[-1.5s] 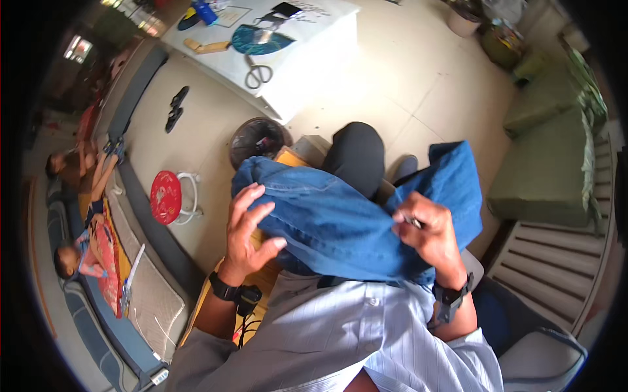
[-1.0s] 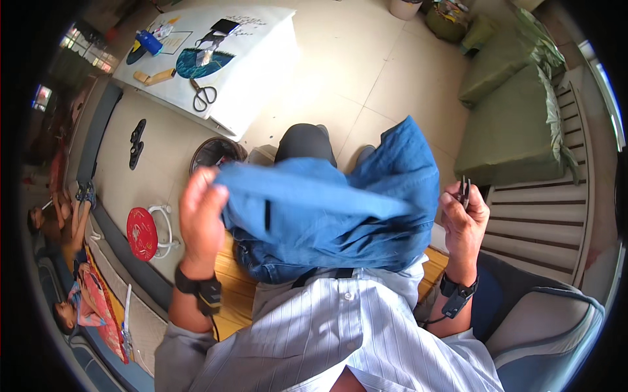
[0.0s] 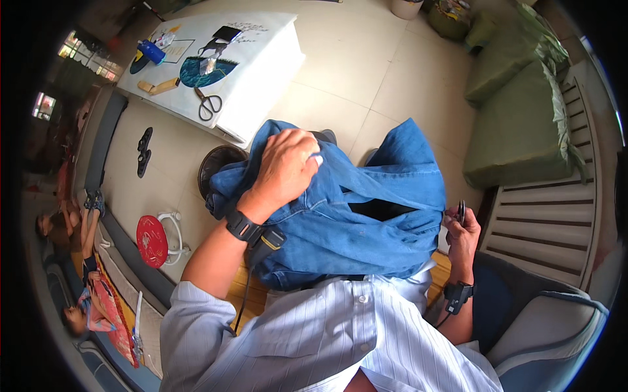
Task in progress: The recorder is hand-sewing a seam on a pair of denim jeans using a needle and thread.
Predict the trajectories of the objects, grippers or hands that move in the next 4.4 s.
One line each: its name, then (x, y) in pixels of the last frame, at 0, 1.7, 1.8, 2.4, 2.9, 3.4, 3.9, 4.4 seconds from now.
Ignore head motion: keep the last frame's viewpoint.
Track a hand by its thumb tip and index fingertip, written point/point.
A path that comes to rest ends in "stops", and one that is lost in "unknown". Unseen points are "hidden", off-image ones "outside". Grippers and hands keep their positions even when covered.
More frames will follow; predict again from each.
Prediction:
blue denim jeans: (334, 211) (368, 219) (369, 219) (338, 200) (351, 189) (358, 188) (365, 188) (367, 186)
small black thread snips: (461, 213) (453, 212) (456, 210) (456, 202) (458, 210) (465, 218) (482, 214) (496, 179)
left hand: (318, 162)/(316, 146) (289, 257)/(278, 238) (276, 260)/(266, 242) (271, 220)/(283, 200) (326, 221)/(324, 216) (251, 193)/(251, 193) (248, 193)/(250, 191) (253, 196)/(255, 192)
right hand: (450, 218)/(452, 213) (439, 214)/(441, 209) (442, 212)/(443, 206) (446, 205)/(447, 198) (447, 211)/(447, 206) (454, 216)/(453, 213) (468, 216)/(470, 209) (484, 183)/(484, 178)

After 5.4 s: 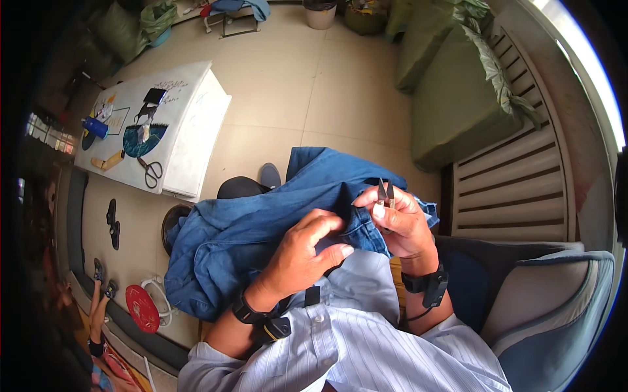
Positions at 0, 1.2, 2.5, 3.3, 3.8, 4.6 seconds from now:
blue denim jeans: (280, 214) (264, 222) (248, 223) (252, 225) stops
small black thread snips: (386, 196) (364, 210) (351, 222) (343, 241) stops
left hand: (343, 245)/(337, 228) (331, 255)/(316, 239) (311, 242)/(306, 229) (322, 246)/(316, 231) (326, 249)/(322, 235) (324, 254)/(325, 239)
right hand: (376, 208)/(361, 199) (341, 230)/(339, 214) (356, 228)/(341, 231) (341, 254)/(347, 234) (337, 252)/(344, 233) (339, 255)/(342, 237)

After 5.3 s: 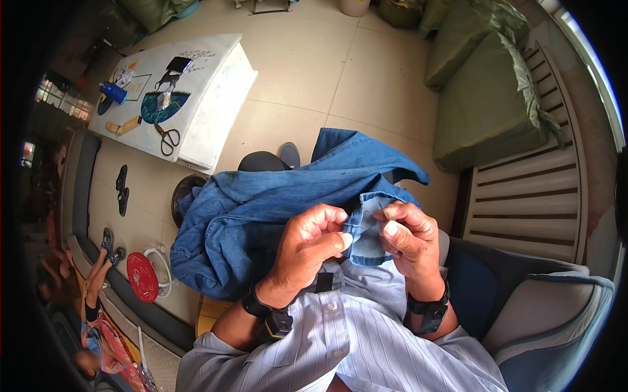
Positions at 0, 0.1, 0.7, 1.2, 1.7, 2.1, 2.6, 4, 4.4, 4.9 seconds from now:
blue denim jeans: (278, 201) (278, 201) (277, 201) (279, 200) (277, 201) (277, 200) (279, 201) (279, 201) (273, 198) (309, 209)
small black thread snips: (384, 217) (383, 217) (377, 222) (380, 216) (374, 220) (374, 215) (380, 205) (361, 225) (407, 203) (424, 232)
left hand: (347, 238)/(347, 220) (348, 237)/(348, 219) (340, 229)/(344, 214) (347, 231)/(344, 217) (340, 234)/(340, 231) (334, 235)/(340, 227) (351, 232)/(345, 232) (346, 226)/(344, 229) (329, 215)/(326, 220) (292, 190)/(287, 193)
right hand: (388, 228)/(383, 220) (385, 231)/(383, 223) (377, 238)/(379, 232) (365, 237)/(373, 211) (357, 239)/(365, 214) (359, 241)/(367, 214) (378, 224)/(376, 210) (363, 238)/(365, 220) (413, 213)/(405, 200) (407, 240)/(418, 226)

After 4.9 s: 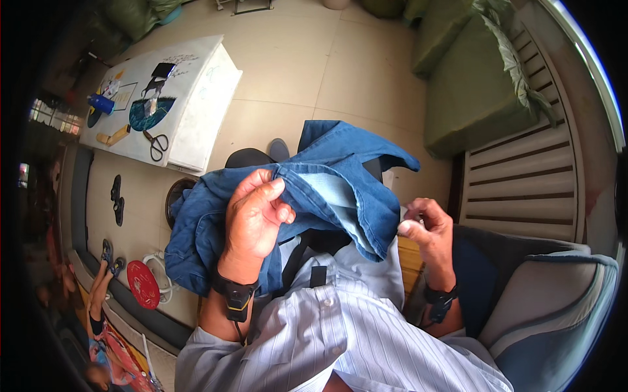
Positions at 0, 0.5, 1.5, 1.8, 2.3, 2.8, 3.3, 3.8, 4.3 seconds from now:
blue denim jeans: (294, 201) (304, 202) (296, 196) (296, 197) (259, 201) (272, 197) (280, 186) (276, 191) (266, 194)
small black thread snips: (414, 218) (374, 236) (374, 241) (362, 236) (404, 199) (399, 192) (392, 176) (393, 174) (386, 195)
left hand: (276, 183)/(272, 186) (266, 161)/(264, 163) (261, 150)/(262, 154) (266, 150)/(265, 152) (321, 181)/(333, 148) (349, 205)/(370, 174) (324, 222)/(320, 216) (314, 239)/(308, 232) (306, 236)/(312, 228)
right hand: (398, 226)/(409, 212) (362, 249)/(377, 216) (364, 252)/(377, 214) (362, 243)/(371, 213) (395, 212)/(391, 203) (390, 212)/(386, 198) (380, 198)/(377, 182) (376, 197)/(378, 182) (368, 217)/(368, 202)

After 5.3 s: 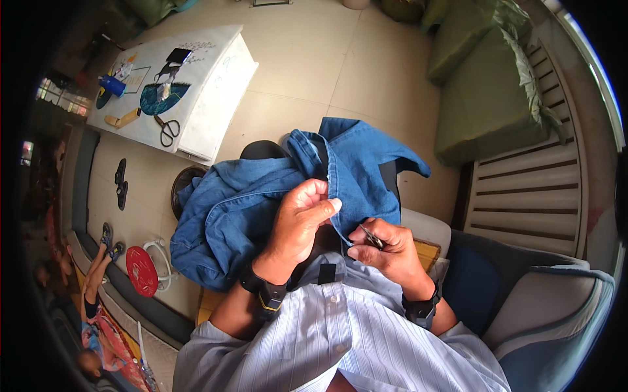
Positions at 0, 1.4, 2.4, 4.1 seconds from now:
blue denim jeans: (283, 186) (289, 200) stops
small black thread snips: (372, 238) (357, 249) (345, 254) (340, 254)
left hand: (337, 200)/(338, 193) (332, 243)/(334, 247) (331, 247)/(332, 250) (330, 247)/(330, 251)
right hand: (353, 253)/(354, 241) (368, 250)/(356, 251) (358, 256)/(350, 262) (348, 257)/(346, 258)

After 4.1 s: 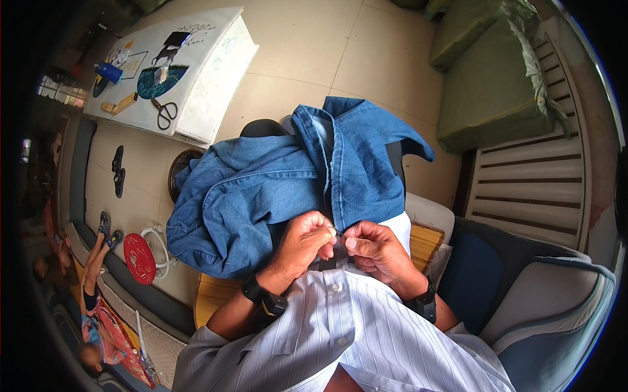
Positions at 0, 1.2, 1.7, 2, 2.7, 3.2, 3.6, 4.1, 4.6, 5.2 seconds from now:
blue denim jeans: (289, 181) (303, 200) (271, 163) (269, 163) (267, 160) (270, 160) (267, 158) (263, 155) (263, 155) (285, 179)
small black thread snips: (342, 236) (374, 210) (372, 207) (368, 201) (352, 192) (342, 185) (338, 184) (363, 182) (376, 174) (395, 118)
left hand: (332, 229)/(332, 233) (320, 168)/(318, 153) (335, 162)/(332, 166) (331, 166)/(330, 171) (326, 171)/(326, 176) (324, 173)/(324, 179) unknown
right hand: (351, 240)/(349, 240) (384, 214)/(373, 208) (382, 211)/(369, 207) (378, 206)/(365, 203) unknown

